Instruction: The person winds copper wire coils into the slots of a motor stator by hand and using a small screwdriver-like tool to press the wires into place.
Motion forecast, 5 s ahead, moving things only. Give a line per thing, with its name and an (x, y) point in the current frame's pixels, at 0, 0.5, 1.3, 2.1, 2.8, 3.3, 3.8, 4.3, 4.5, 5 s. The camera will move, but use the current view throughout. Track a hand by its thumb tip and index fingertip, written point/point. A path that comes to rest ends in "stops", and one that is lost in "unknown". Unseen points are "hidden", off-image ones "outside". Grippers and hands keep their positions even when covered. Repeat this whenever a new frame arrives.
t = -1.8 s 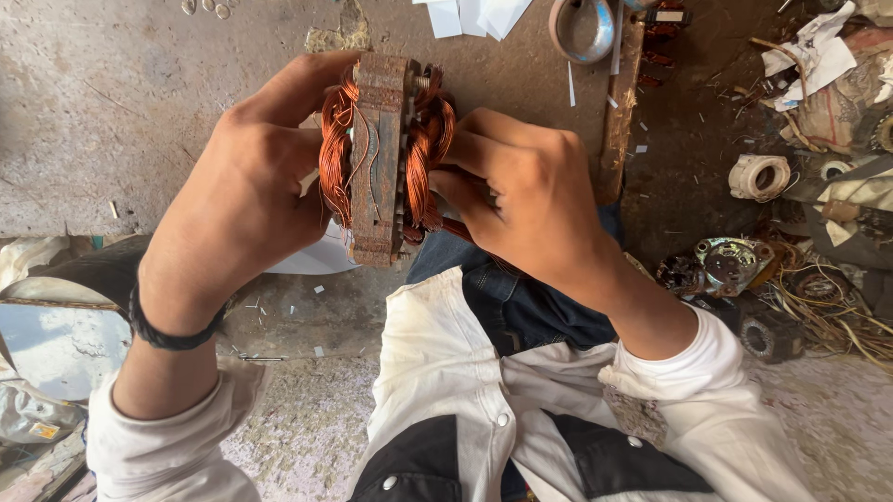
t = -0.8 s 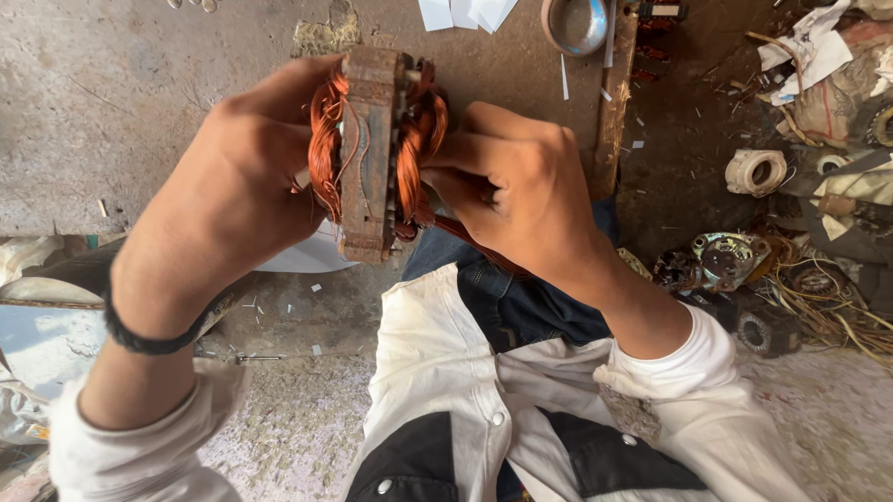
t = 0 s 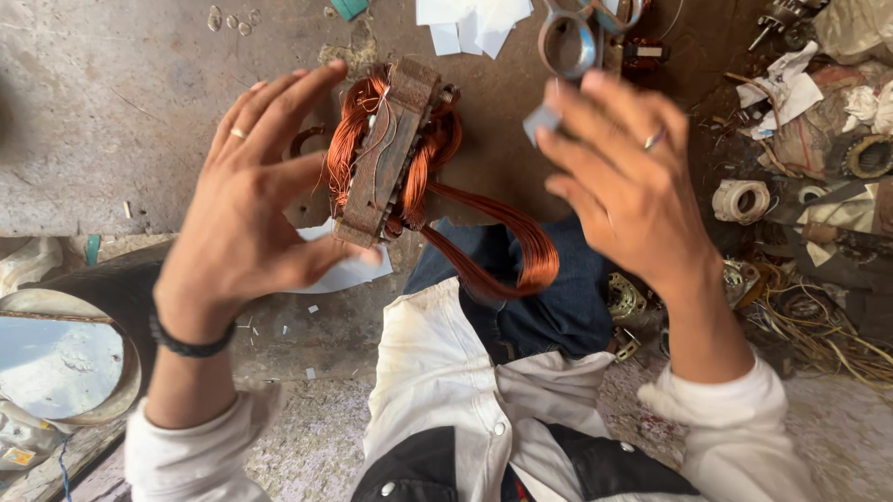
motor stator with copper windings: (391, 153) (388, 142) (372, 165) (376, 168) (376, 166) (378, 165) (364, 160) (361, 163) (355, 164) (337, 165)
copper wire coil loop: (509, 244) (508, 249) (481, 251) (417, 243) (439, 253) (436, 254) (426, 249) (450, 265) (446, 264) (440, 259)
small white insulation paper piece: (541, 124) (547, 215) (525, 224) hidden hidden hidden hidden hidden hidden hidden
left hand: (363, 238)/(336, 179) (394, 153)/(361, 166) (385, 233)/(375, 179) (390, 242)/(376, 170) (383, 248)/(375, 180) (383, 246)/(369, 167) (377, 242)/(362, 155) (362, 234)/(326, 133) (360, 239)/(324, 141) (344, 239)/(345, 161)
right hand: (545, 180)/(541, 141) (564, 214)/(555, 208) (545, 201)/(537, 202) (435, 189)/(433, 181) (424, 185)/(426, 176) (423, 188)/(427, 179) (418, 184)/(421, 177) (394, 161)/(451, 106) (389, 161)/(448, 119) (395, 153)/(446, 115)

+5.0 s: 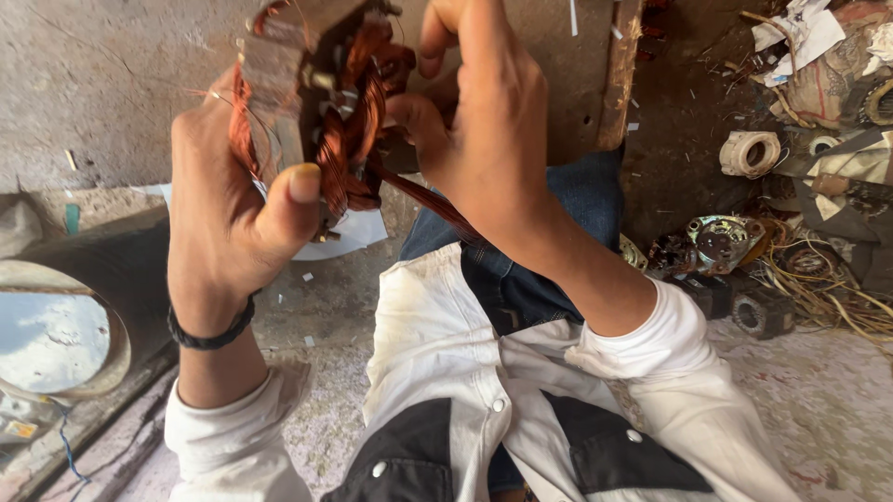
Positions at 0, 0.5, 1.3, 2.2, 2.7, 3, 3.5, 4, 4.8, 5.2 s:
motor stator with copper windings: (314, 105) (351, 77) (370, 77) (385, 4) (338, 53) (312, 61) (315, 64) (311, 61) (360, 111) (362, 111)
copper wire coil loop: (435, 204) (418, 185) (454, 205) (454, 205) (418, 187) (415, 194) (467, 178) (497, 176) (540, 137) (543, 134)
left hand: (319, 181)/(322, 96) (370, 138)/(339, 111) outside (457, 5)/outside (372, 48)/outside (326, 8)/outside (310, 46)/outside (232, 41)/outside (346, 67)/outside (414, 78)/(431, 19)
right hand: (381, 90)/(439, 36) (421, 137)/(412, 126) (426, 138)/(422, 108) (452, 122)/(448, 86) (432, 147)/(390, 114) (426, 136)/(378, 100) (487, 188)/(471, 97) (615, 196)/(593, 227) (687, 163)/(646, 197) (679, 157)/(646, 192)

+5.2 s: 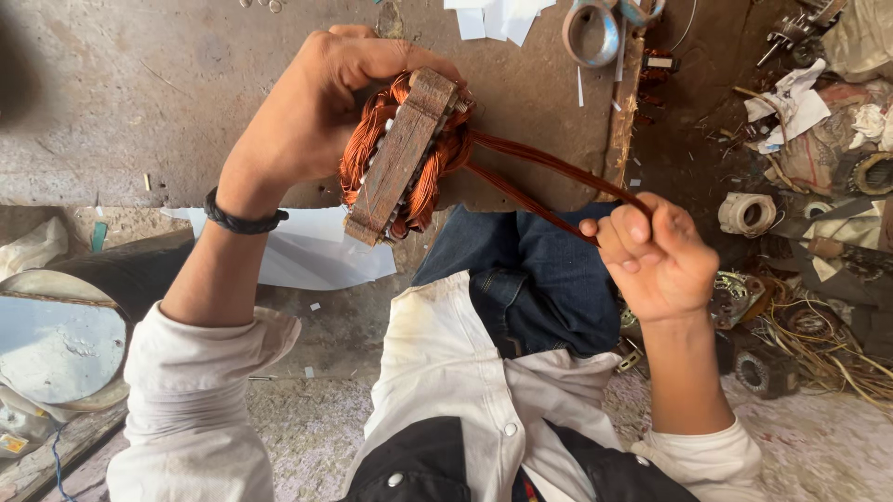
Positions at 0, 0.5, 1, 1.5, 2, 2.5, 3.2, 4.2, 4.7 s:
motor stator with copper windings: (403, 156) (407, 154) (407, 154) (407, 154) (407, 154) (425, 164) (429, 161) (421, 169) (412, 180)
copper wire coil loop: (551, 184) (535, 228) (505, 176) (521, 190) (501, 173) (503, 144) hidden (525, 130) (520, 150)
left hand: (444, 131)/(461, 86) (349, 268)/(339, 262) (517, 266)/(529, 235) (490, 209)/(524, 191) (430, 281)/(317, 228) (383, 241)/(325, 161) (427, 179)/(430, 191) (390, 184)/(391, 190) (391, 180)/(380, 184)
right hand: (673, 211)/(645, 241) (573, 310)/(585, 289) (536, 257)/(565, 248) (500, 207)/(488, 127) (505, 184)/(485, 101) (519, 177)/(488, 99) (510, 110)/(444, 94) (510, 155)/(519, 162) (478, 159)/(492, 155)

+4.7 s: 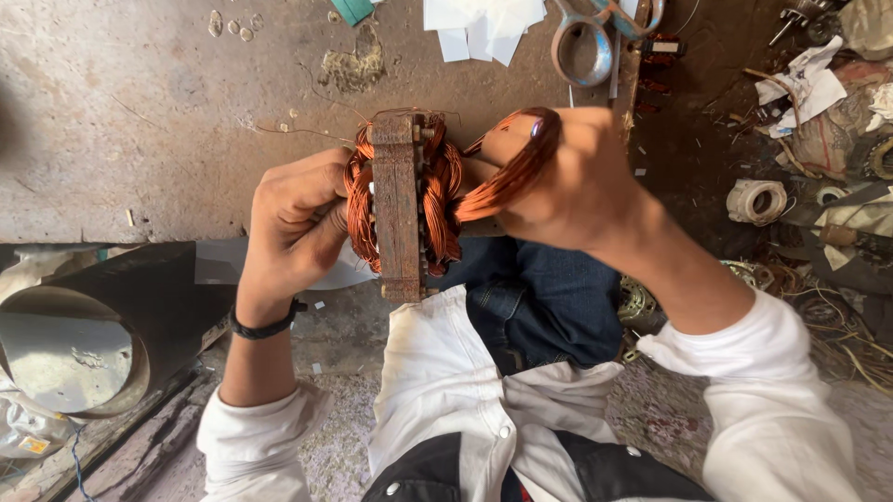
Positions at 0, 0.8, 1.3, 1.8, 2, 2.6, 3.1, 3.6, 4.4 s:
left hand: (381, 200)/(370, 203) (364, 193)/(361, 172) (348, 207)/(353, 194) (359, 204)/(371, 176) (352, 200)/(363, 187) (362, 196)/(375, 173) (344, 199)/(366, 176) (360, 195)/(365, 179) (356, 190)/(373, 173)
right hand: (469, 175)/(484, 171) (467, 184)/(470, 177) (463, 196)/(464, 183) (468, 194)/(482, 183) (466, 205)/(476, 196) (460, 195)/(480, 187) (461, 207)/(477, 181) (461, 213)/(477, 199) (525, 192)/(514, 178)

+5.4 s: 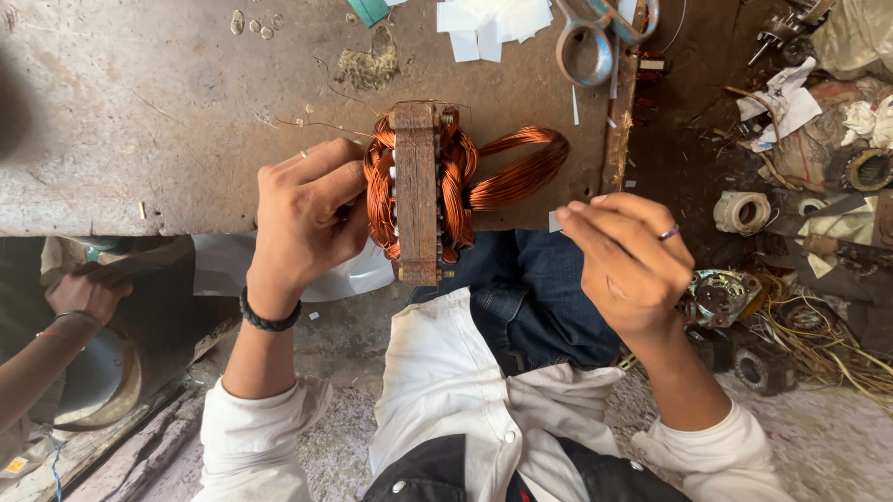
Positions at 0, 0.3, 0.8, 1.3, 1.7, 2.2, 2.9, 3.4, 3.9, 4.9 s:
motor stator with copper windings: (417, 191) (415, 189) (416, 191) (417, 195) (419, 190) (429, 185) (422, 145) (405, 144) (397, 156) (395, 164)
copper wire coil loop: (520, 167) (520, 167) (520, 167) (521, 166) (522, 162) (523, 161) (503, 118) (480, 230) (473, 268) (473, 268)
left hand: (367, 191)/(370, 181) (366, 192)/(370, 179) (371, 189)/(372, 178) (373, 189)/(374, 180) (373, 189)/(376, 173) (381, 185)/(382, 170) (361, 156)/(392, 152) (385, 151)/(386, 173) (359, 157)/(364, 142) (349, 172)/(345, 164)
right hand: (574, 217)/(564, 208) (571, 216)/(570, 205) (489, 200)/(488, 190) (475, 206)/(488, 197) (475, 191)/(484, 187) (474, 227)/(475, 216) (456, 179)/(459, 194) (461, 140)/(489, 95) (447, 179)/(468, 181) (452, 183)/(456, 176)

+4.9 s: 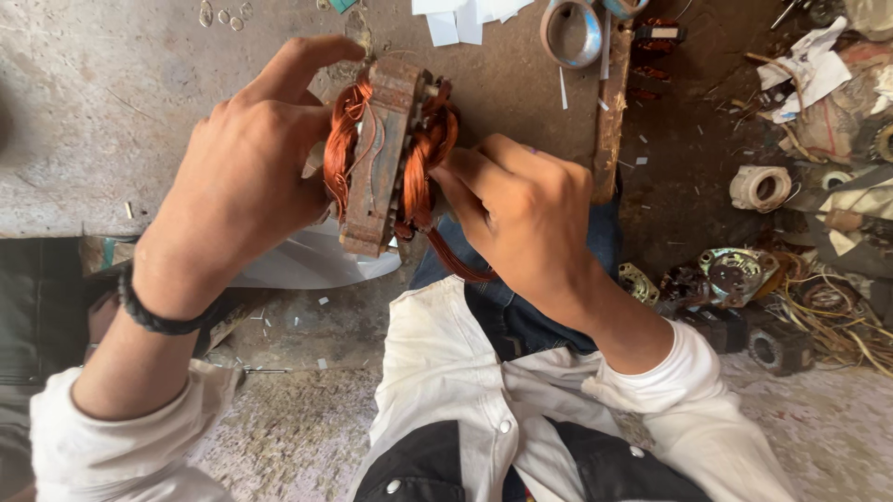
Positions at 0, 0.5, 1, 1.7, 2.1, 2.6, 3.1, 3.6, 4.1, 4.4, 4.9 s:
motor stator with copper windings: (382, 153) (384, 155) (387, 153) (398, 154) (409, 151) (415, 143) (421, 142) (409, 148) (401, 152) (401, 150) (395, 146)
copper wire coil loop: (455, 257) (455, 257) (455, 257) (455, 257) (455, 257) (455, 257) (455, 257) (455, 257) (455, 257) (455, 257) (467, 273)
left hand: (337, 163)/(331, 155) (338, 154)/(336, 148) (339, 154)/(346, 142) (344, 158)/(354, 152) (355, 154)/(377, 128) (370, 160)/(379, 134) (372, 157)/(376, 139) (372, 165)/(356, 153) (368, 169)/(344, 160) (372, 167)/(346, 158) (374, 150)/(376, 149)
right hand: (442, 172)/(445, 164) (441, 170)/(434, 158) (440, 168)/(438, 160) (445, 189)/(448, 183) (431, 218)/(428, 196) (448, 201)/(438, 187) (450, 204)/(445, 188) (479, 175)/(487, 160) (453, 167)/(455, 152) (453, 161)/(476, 144) (443, 188)/(447, 186)

